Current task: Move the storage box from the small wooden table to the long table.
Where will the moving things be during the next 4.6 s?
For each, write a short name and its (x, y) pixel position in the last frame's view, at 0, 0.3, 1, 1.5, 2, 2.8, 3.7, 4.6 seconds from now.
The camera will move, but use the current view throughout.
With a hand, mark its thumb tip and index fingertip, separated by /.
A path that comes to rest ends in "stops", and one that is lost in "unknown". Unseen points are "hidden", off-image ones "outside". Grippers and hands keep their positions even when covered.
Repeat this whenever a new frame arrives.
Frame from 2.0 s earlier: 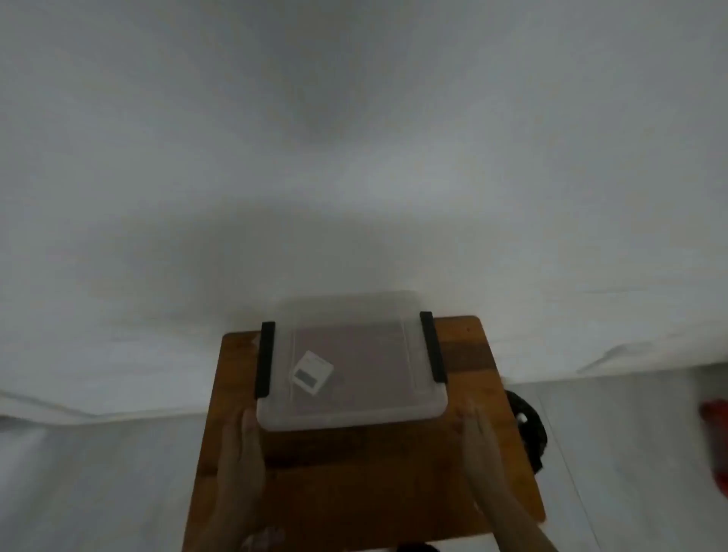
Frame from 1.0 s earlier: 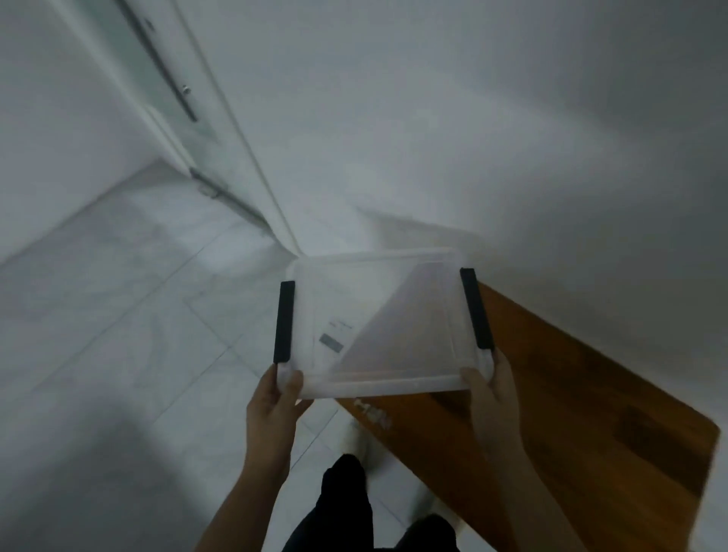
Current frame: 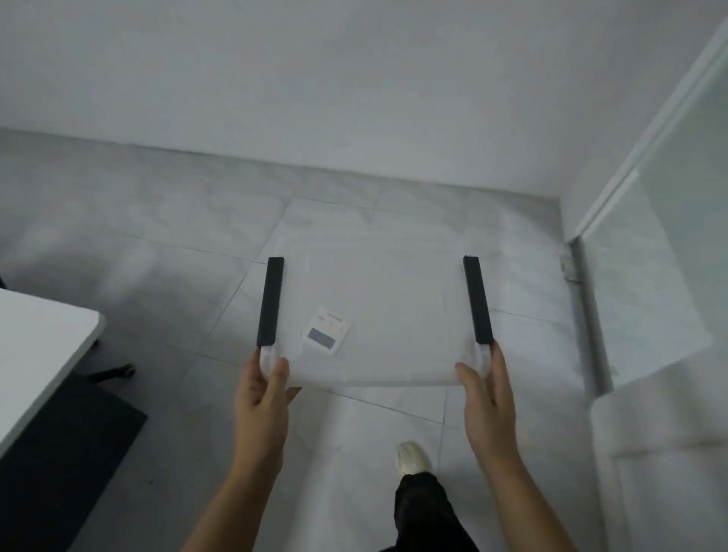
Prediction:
clear plastic storage box with black latches: (373, 316) (287, 222) (123, 126) (27, 95) outside outside outside outside
clear plastic box lid: (373, 310) (286, 219) (125, 127) (28, 97) outside outside outside outside
small white remote control: (325, 332) (259, 249) (109, 159) (17, 117) outside outside outside outside
left hand: (279, 361)/(278, 338) (214, 269)/(209, 255) (69, 157)/(66, 152) outside outside outside outside outside
right hand: (461, 365)/(486, 332) (360, 226)/(368, 202) (176, 115)/(174, 98) (74, 82)/(79, 76) outside outside outside outside

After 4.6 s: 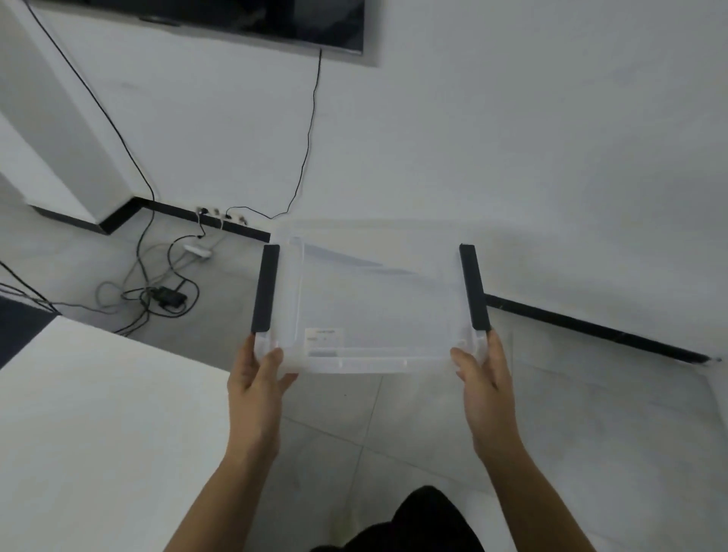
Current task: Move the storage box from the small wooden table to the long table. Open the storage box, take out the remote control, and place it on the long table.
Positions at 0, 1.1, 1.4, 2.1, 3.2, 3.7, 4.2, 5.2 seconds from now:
clear plastic storage box with black latches: (371, 302) (45, 234) outside outside outside stops
clear plastic box lid: (371, 294) (38, 229) outside outside outside outside outside (23, 366)
small white remote control: (324, 343) (72, 284) (3, 329) outside outside stops
left hand: (275, 351)/(274, 327) (47, 293)/(29, 308) outside outside outside outside outside outside
right hand: (455, 348)/(488, 321) (109, 189)/(103, 188) (10, 221)/outside outside outside outside outside outside

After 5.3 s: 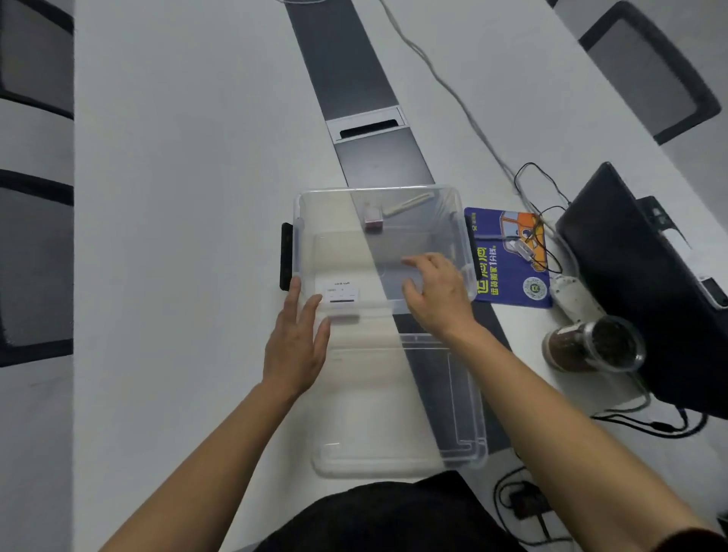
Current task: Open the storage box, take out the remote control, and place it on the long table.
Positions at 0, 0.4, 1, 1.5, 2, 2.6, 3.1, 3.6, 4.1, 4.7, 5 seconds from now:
small white remote control: (342, 296) (341, 295) (350, 272) (351, 315) (358, 330) (340, 345) (322, 366) (273, 405) (225, 423) (203, 417) (208, 423)
left hand: (327, 320)/(318, 299) (322, 318)/(319, 305) (313, 296)/(308, 285) (324, 310)/(323, 297) (321, 340)/(317, 335) (318, 368)/(332, 358) (303, 351)/(312, 361) (248, 413)/(266, 411) (202, 435)/(211, 426) (204, 400)/(182, 383) (326, 387)/(300, 364)
right hand: (409, 278)/(406, 261) (345, 283)/(344, 273) (355, 278)/(357, 264) (366, 337)/(355, 314) (381, 323)/(372, 320) (360, 349)/(358, 334) (336, 382)/(333, 360) (287, 420)/(288, 391) (230, 437)/(234, 413) (290, 396)/(293, 373) (422, 386)/(438, 363)

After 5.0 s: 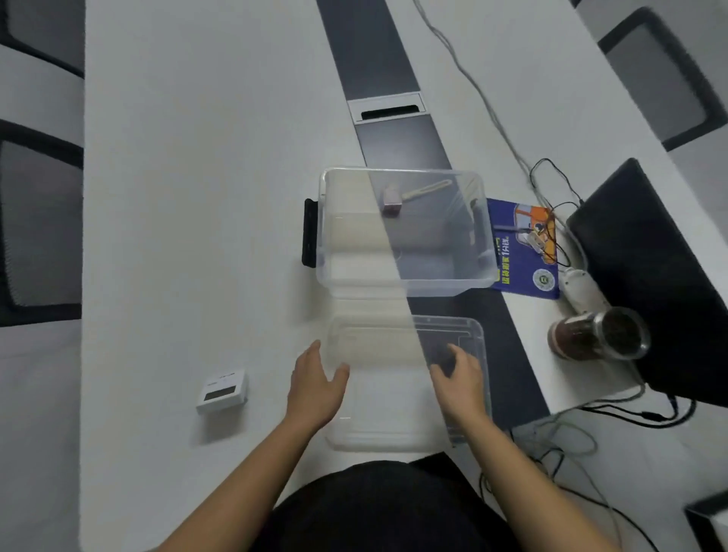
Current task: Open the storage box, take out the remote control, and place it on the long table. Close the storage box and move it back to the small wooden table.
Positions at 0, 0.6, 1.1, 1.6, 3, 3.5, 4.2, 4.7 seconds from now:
clear plastic storage box with black latches: (404, 232) (404, 232) (404, 232) (404, 232) (408, 298) (410, 297) (362, 316) outside
clear plastic box lid: (405, 381) (406, 374) (416, 243) (404, 227) (410, 292) (411, 291) (361, 312) outside
left hand: (345, 361)/(318, 339) (351, 373)/(318, 360) (333, 259)/(319, 237) (324, 233)/(315, 215) (370, 309)/(320, 291) (367, 305)/(320, 282) (289, 379)/(222, 369) outside
right hand: (435, 366)/(451, 346) (469, 369)/(491, 363) (504, 260)/(514, 238) (485, 233)/(491, 217) (467, 302)/(498, 299) (470, 301)/(506, 290) (450, 304)/(460, 250) (97, 500)/(135, 363)

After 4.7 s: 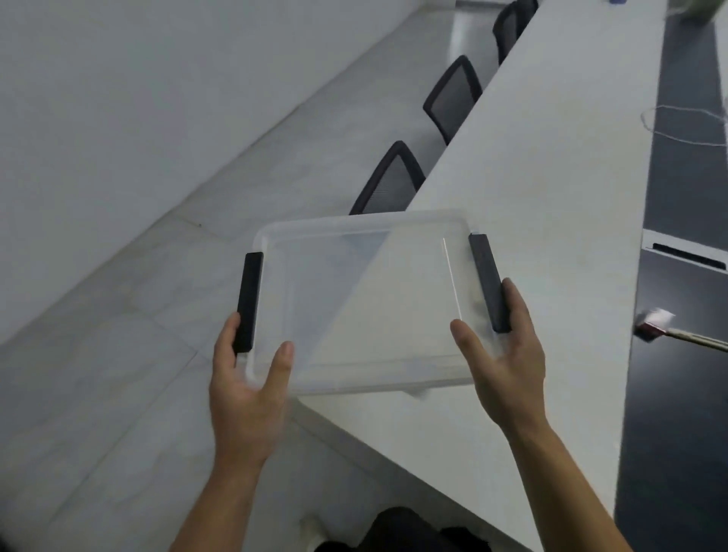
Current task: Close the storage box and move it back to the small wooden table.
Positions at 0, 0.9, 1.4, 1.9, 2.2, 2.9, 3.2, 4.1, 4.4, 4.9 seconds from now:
clear plastic storage box with black latches: (370, 305) (149, 132) (221, 49) (337, 5) outside outside outside outside outside outside
clear plastic box lid: (370, 299) (138, 120) (215, 38) outside outside outside outside outside outside outside
left hand: (289, 343)/(240, 309) (83, 144)/(48, 126) (179, 55)/(161, 43) (304, 1)/outside outside outside outside outside outside outside
right hand: (458, 325)/(503, 279) (191, 134)/(232, 113) (244, 49)/(276, 35) (347, 9)/(376, 2) outside outside outside outside outside outside

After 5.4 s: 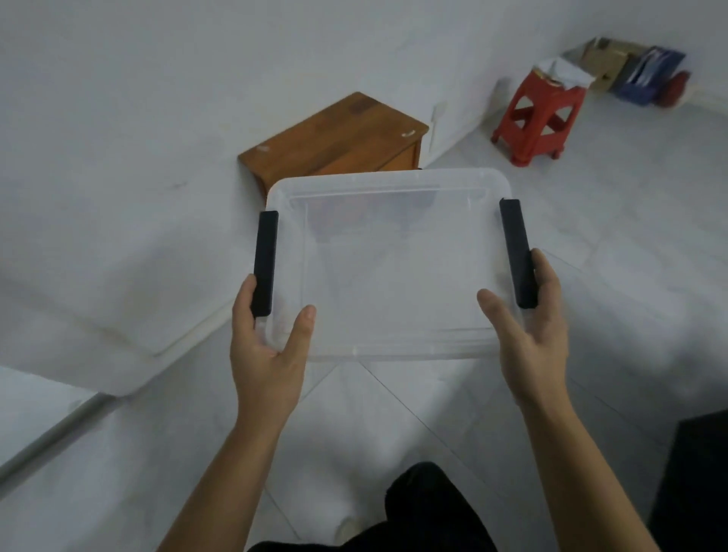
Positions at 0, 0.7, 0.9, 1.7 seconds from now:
clear plastic storage box with black latches: (392, 266) (361, 92) (344, 94) (313, 95)
clear plastic box lid: (392, 261) (361, 88) (344, 92) (311, 93)
left hand: (308, 310)/(256, 274) (328, 116)/(292, 111) (320, 112)/(288, 112) (302, 111)/(276, 115)
right hand: (490, 295)/(536, 251) (403, 88)/(421, 67) (378, 88)/(393, 71) (338, 86)/(345, 74)

